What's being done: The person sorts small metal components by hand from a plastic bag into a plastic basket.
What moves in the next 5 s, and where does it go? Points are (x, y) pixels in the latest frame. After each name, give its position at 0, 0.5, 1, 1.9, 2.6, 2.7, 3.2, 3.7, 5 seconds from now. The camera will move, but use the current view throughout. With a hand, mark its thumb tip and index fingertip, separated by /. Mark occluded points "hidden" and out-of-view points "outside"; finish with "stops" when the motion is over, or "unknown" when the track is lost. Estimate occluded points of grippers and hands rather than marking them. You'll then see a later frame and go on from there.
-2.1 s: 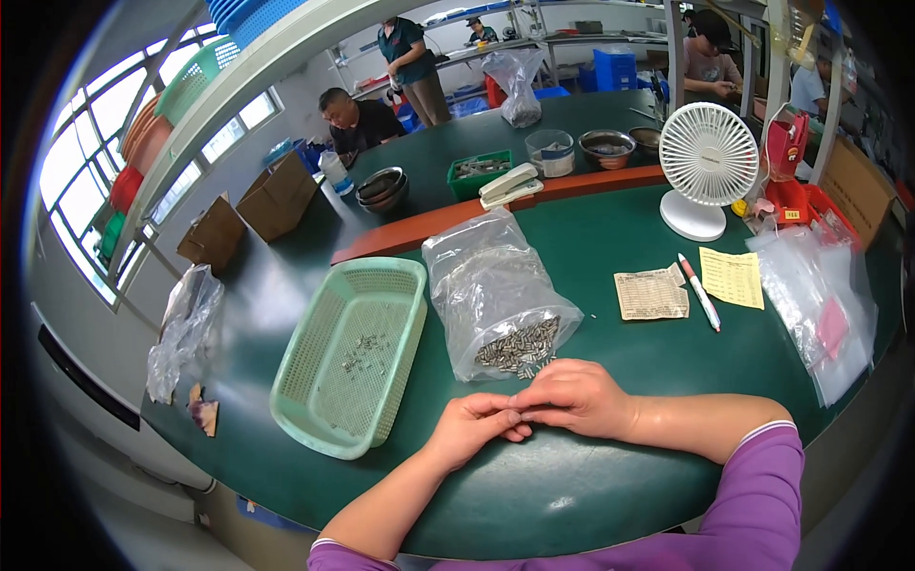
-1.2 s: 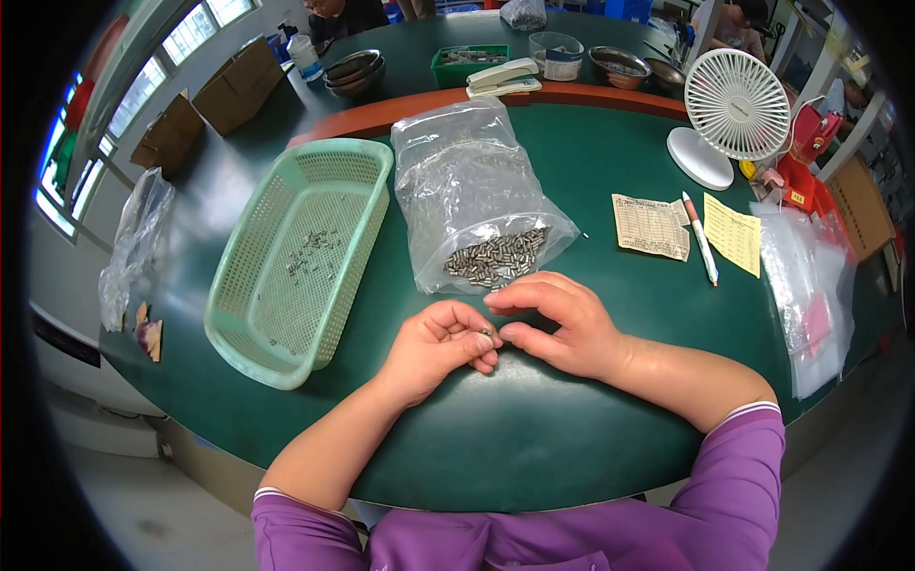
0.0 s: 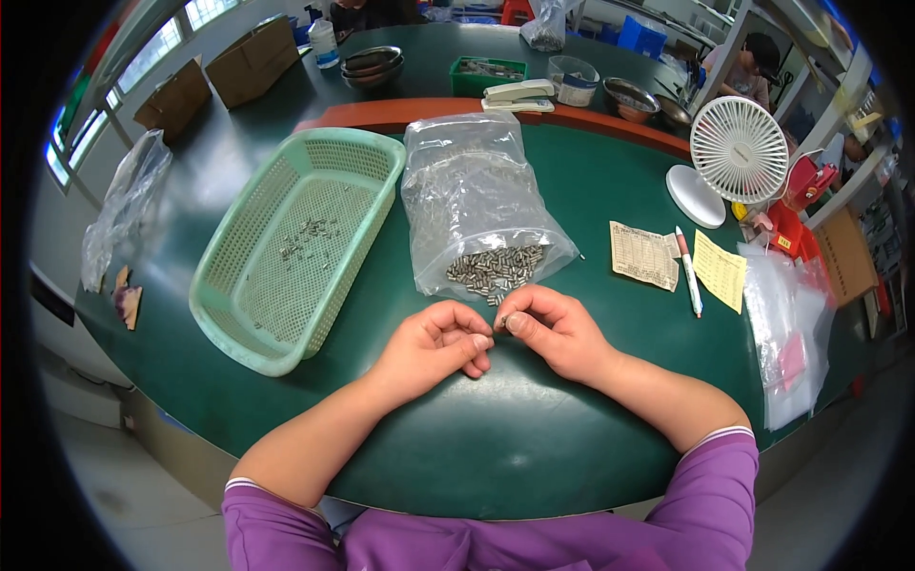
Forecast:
small metal cylinder: (503, 323) (493, 348) hidden hidden hidden hidden hidden hidden hidden
small metal cylinder: hidden hidden hidden hidden hidden hidden (460, 351) (464, 360) (495, 335)
left hand: (481, 336)/(486, 333) (487, 350)/(493, 350) (443, 312)/(450, 311) (463, 270)/(474, 251) (464, 285)/(473, 269) (446, 307)/(454, 294) (451, 358)/(452, 300) (453, 366)/(441, 289) (459, 363)/(451, 292)
right hand: (509, 322)/(503, 324) (502, 353)/(501, 340) (495, 323)/(492, 302) (474, 362)/(477, 352) (482, 344)/(481, 335) (488, 330)/(487, 320) (483, 356)/(480, 336) (486, 362)/(484, 346) (499, 330)/(487, 340)

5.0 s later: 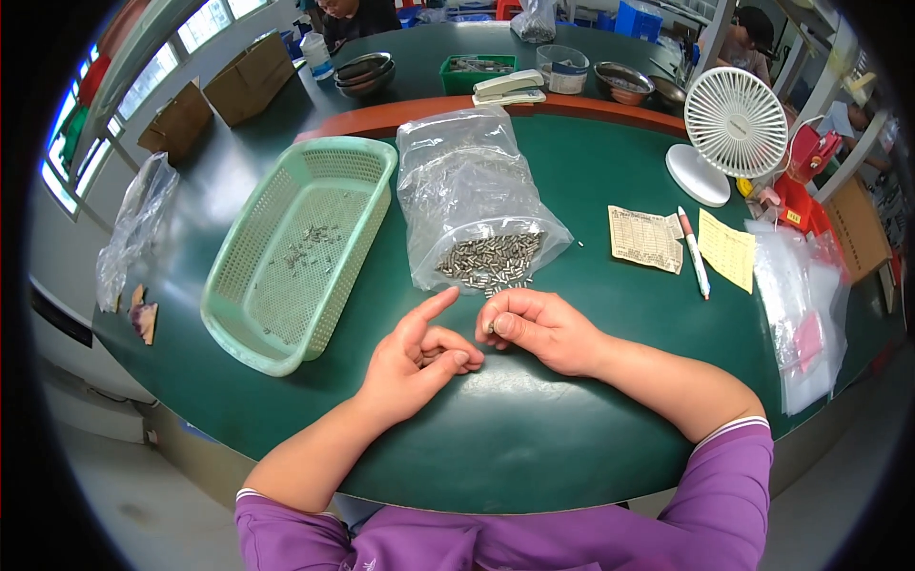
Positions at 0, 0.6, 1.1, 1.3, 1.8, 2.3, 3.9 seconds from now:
small metal cylinder: (492, 327) (501, 331) (479, 359) hidden hidden hidden hidden
left hand: (460, 357)/(448, 287) (473, 359)/(482, 358) (470, 358)/(475, 355) (341, 285)/(337, 278) (430, 342)/(443, 319) (453, 350)/(463, 332) (479, 371)/(474, 365)
right hand: (495, 322)/(486, 333) (502, 331)/(495, 337) (494, 365)/(480, 351) (502, 323)/(485, 302) (514, 299)/(511, 260) (536, 292)/(537, 275) (490, 359)/(479, 334)

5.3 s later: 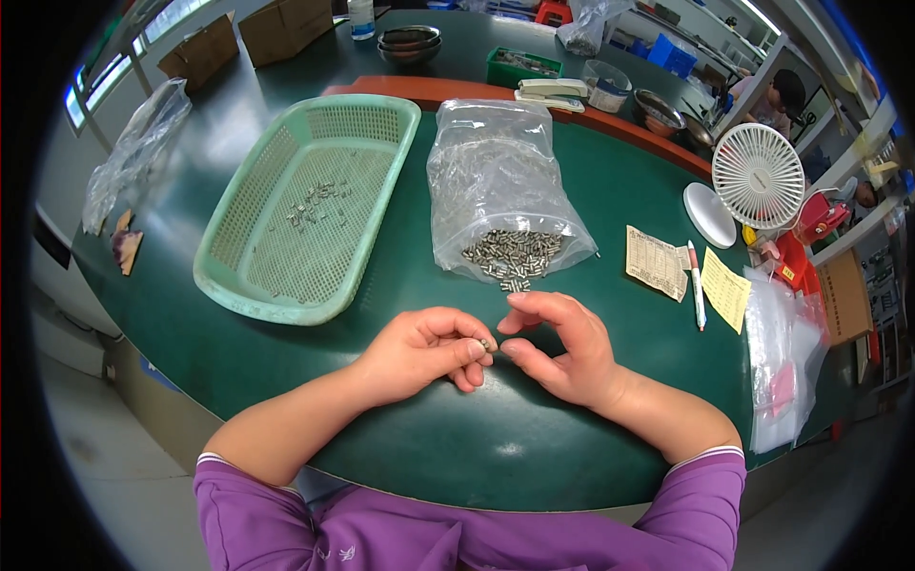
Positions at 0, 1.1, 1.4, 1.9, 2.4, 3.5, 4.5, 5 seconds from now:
small metal cylinder: hidden hidden hidden hidden (493, 365) (483, 343) hidden hidden
small metal cylinder: (598, 256) (598, 256) (598, 256) (598, 256) (598, 256) hidden hidden (593, 235)
left hand: (478, 346)/(490, 347) (452, 333)/(473, 306) (463, 347)/(480, 325) (475, 350)/(484, 336) (495, 373)/(490, 368) (476, 349)/(490, 351) (459, 333)/(481, 318) (459, 333)/(478, 319)
right hand: (511, 348)/(513, 300) (538, 297)/(540, 286) (541, 308)/(544, 299) (519, 319)/(521, 309) (499, 364)/(493, 359) (602, 241)/(597, 218) (603, 227)/(605, 221) (606, 245)/(602, 233)

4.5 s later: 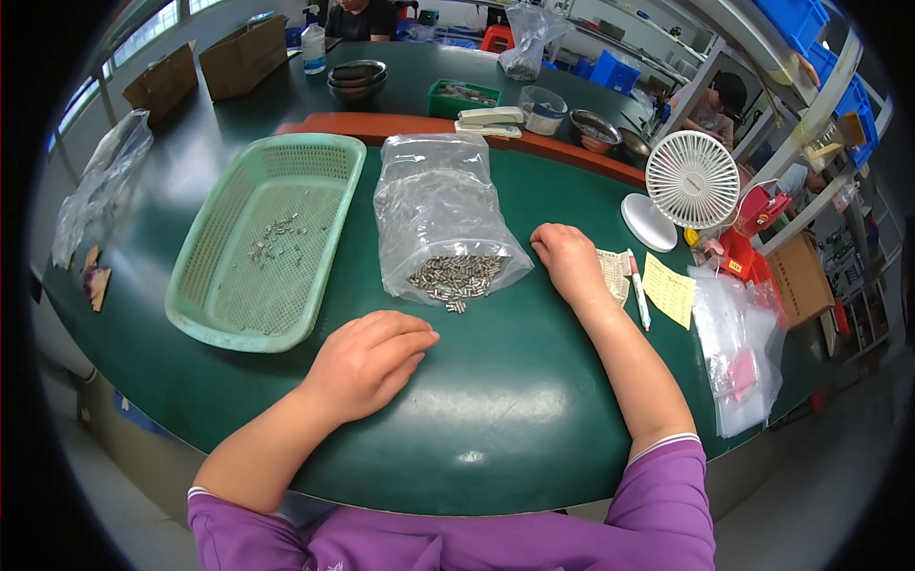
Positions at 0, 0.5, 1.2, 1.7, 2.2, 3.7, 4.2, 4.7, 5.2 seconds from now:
small metal cylinder: hidden hidden hidden hidden hidden hidden (469, 315) (469, 313) (485, 350)
right hand: (540, 245)/(542, 239) (545, 261)/(540, 251) (496, 282)/(491, 264) (502, 301)/(498, 291) (510, 301)/(509, 291) (484, 314)/(481, 303) (483, 322)/(480, 311) (481, 319)/(479, 306) (486, 330)/(482, 319)

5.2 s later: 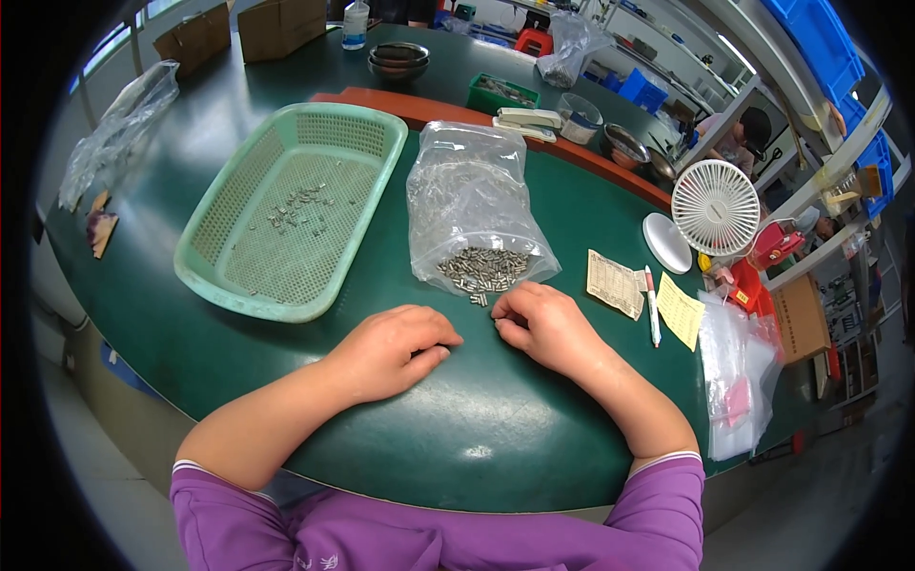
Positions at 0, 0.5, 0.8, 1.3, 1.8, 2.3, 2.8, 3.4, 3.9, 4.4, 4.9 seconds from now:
small metal cylinder: (504, 346) (517, 386) (517, 386) (532, 414) (525, 396) (491, 380) (458, 364) (450, 373) (495, 359) (514, 345) hidden
left hand: (443, 355)/(454, 344) (442, 356)/(453, 341) (443, 363)/(456, 348) (437, 343)/(453, 333) (476, 381)/(483, 377) (473, 363)/(471, 367) (458, 357)/(467, 362) (452, 368)/(462, 367) (452, 367)/(470, 366) (465, 369)/(480, 370) (473, 367)/(473, 375)
right hand: (507, 326)/(505, 315) (509, 323)/(508, 312) (524, 334)/(525, 324) (550, 422)/(544, 412) (534, 409)/(539, 395) (489, 380)/(486, 365) (490, 364)/(496, 328) (478, 380)/(480, 362) (505, 358)/(497, 355) (526, 340)/(511, 346) (354, 259)/(359, 241)

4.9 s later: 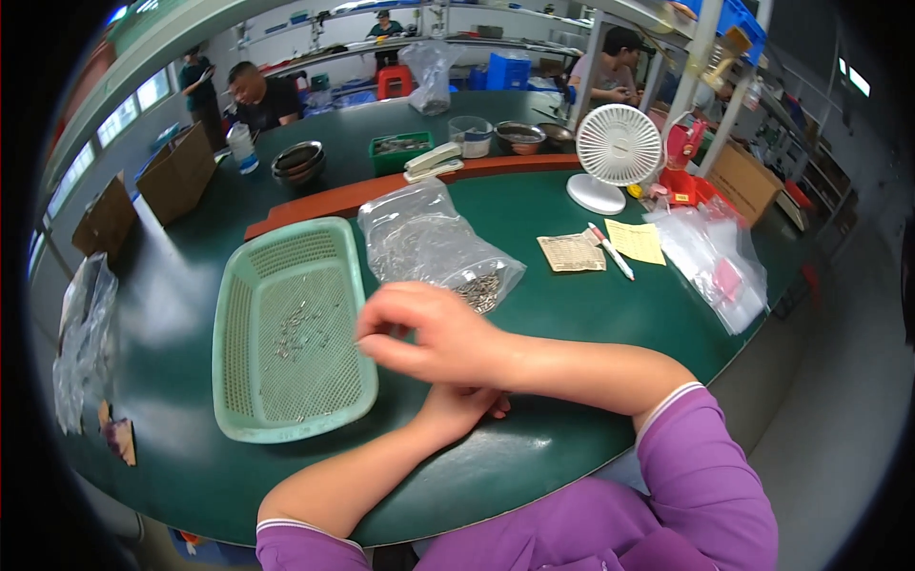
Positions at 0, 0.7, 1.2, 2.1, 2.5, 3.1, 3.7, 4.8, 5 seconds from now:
small metal cylinder: hidden hidden hidden hidden hidden hidden (488, 369) (508, 336) (509, 338)
left hand: (504, 381)/(507, 387) (497, 377)/(506, 371) (496, 385)/(507, 379) (495, 382)/(506, 376) (491, 370)/(503, 374) (493, 381)/(498, 378) (479, 373)/(488, 369) (485, 372)/(496, 369) (497, 371)/(508, 368)
right hand: (377, 349)/(373, 335) (523, 316)/(514, 301) (501, 315)/(498, 306) (508, 331)/(512, 323) (508, 361)/(509, 347) (511, 380)/(509, 370) (502, 363)/(492, 346) (514, 326)/(501, 343) (513, 330)/(502, 341)

